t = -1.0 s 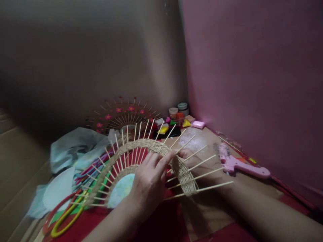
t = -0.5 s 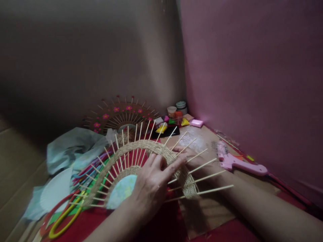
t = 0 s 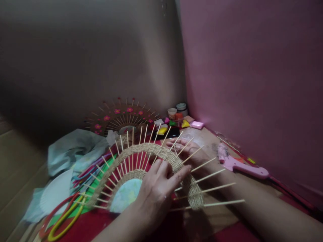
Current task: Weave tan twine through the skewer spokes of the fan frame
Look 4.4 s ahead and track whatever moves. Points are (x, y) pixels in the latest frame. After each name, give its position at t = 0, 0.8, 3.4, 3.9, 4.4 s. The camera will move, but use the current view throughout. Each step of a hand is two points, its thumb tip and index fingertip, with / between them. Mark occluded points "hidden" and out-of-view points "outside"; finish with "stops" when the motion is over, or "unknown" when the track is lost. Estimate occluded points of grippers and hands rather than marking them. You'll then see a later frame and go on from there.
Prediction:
woven skewer fan frame: (141, 168) (146, 172) (150, 178) (152, 173) (141, 150)
left hand: (175, 177)/(189, 166) (182, 186)/(198, 174) (165, 154)/(170, 140) (170, 146)/(172, 152) (149, 122)/(150, 127)
right hand: (174, 146)/(173, 141) (181, 140)/(182, 123) unknown

